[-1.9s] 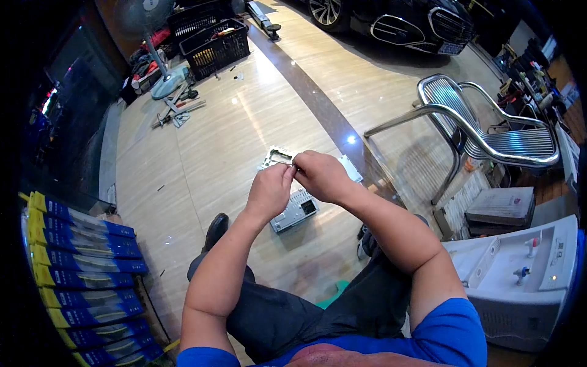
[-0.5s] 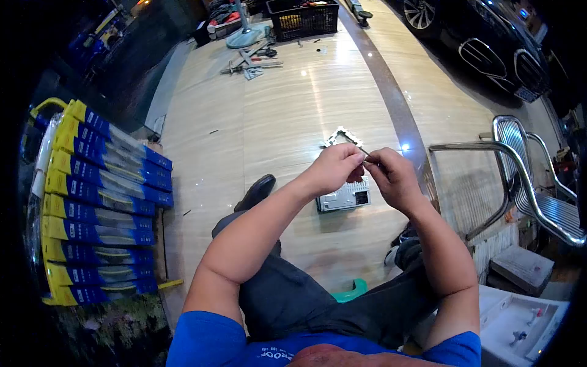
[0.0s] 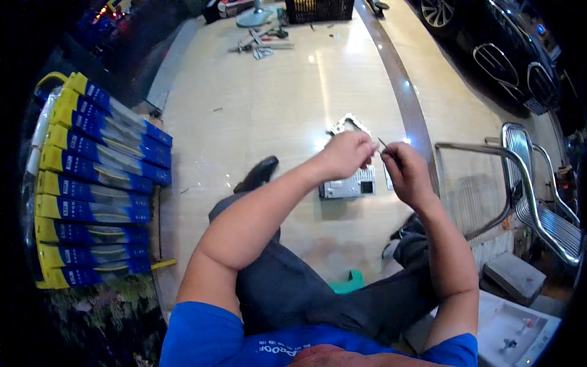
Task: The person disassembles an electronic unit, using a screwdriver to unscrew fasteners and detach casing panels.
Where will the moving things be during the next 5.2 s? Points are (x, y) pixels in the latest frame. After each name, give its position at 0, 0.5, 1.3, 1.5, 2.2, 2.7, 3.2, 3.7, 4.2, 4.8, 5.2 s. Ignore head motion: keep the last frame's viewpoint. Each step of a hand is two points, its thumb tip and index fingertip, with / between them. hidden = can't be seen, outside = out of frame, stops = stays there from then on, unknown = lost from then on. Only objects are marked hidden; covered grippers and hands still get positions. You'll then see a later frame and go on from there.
small green-handled screwdriver: (387, 149) (364, 179) (359, 189) (359, 189) (361, 184) (363, 180) (382, 163) (396, 153) (366, 188) stops
left hand: (373, 145)/(369, 158) (352, 159)/(343, 152) (339, 173)/(334, 163) (339, 174)/(333, 165) (340, 177)/(335, 166) (340, 177)/(337, 165) (352, 163)/(346, 159) (344, 160)/(336, 155) (338, 176)/(335, 162) (340, 174)/(338, 161) unknown
right hand: (385, 158)/(388, 153) (361, 184)/(365, 182) (358, 192)/(361, 192) (360, 191)/(361, 191) (357, 190)/(361, 191) (365, 184)/(366, 182) (380, 168)/(376, 158) (392, 158)/(394, 150) (375, 192)/(373, 191) (369, 193)/(369, 194) (370, 194)/(368, 194)

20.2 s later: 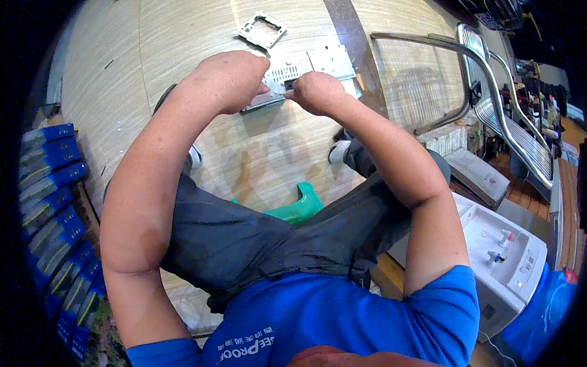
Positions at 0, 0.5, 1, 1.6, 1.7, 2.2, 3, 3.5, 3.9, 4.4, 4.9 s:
right hand: (287, 98)/(303, 97) (299, 95)/(292, 95) (291, 98)/(297, 96) (297, 96)/(297, 95) (298, 96)/(296, 95) (301, 96)/(298, 96) (297, 95)/(294, 94) (299, 96)/(296, 94) (300, 96)/(296, 95) (298, 95)/(296, 94) (296, 95)/(290, 94)

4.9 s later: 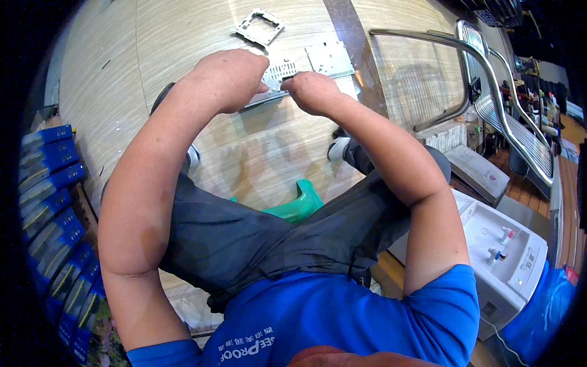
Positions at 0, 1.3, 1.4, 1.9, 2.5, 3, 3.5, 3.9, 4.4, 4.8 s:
small green-handled screwdriver: (288, 88) (293, 117) (293, 117) (293, 117) (293, 117) (290, 157) (267, 145) (283, 87) (265, 86) (269, 88)
left hand: (260, 87)/(250, 75) (260, 92)/(253, 75) (260, 91)/(254, 73) (258, 92)/(253, 75) (261, 90)/(257, 71) (249, 85)/(242, 73) (247, 88)/(237, 77) (254, 85)/(244, 73) (247, 80)/(240, 68) (255, 82)/(246, 70)
right hand: (295, 92)/(289, 91) (291, 98)/(294, 96) (289, 98)/(293, 95) (299, 103)/(305, 101) (327, 155)/(329, 151) (299, 161)/(300, 153) (289, 138)/(290, 136) (309, 86)/(305, 81) (299, 85)/(297, 83) (295, 87)/(295, 84)

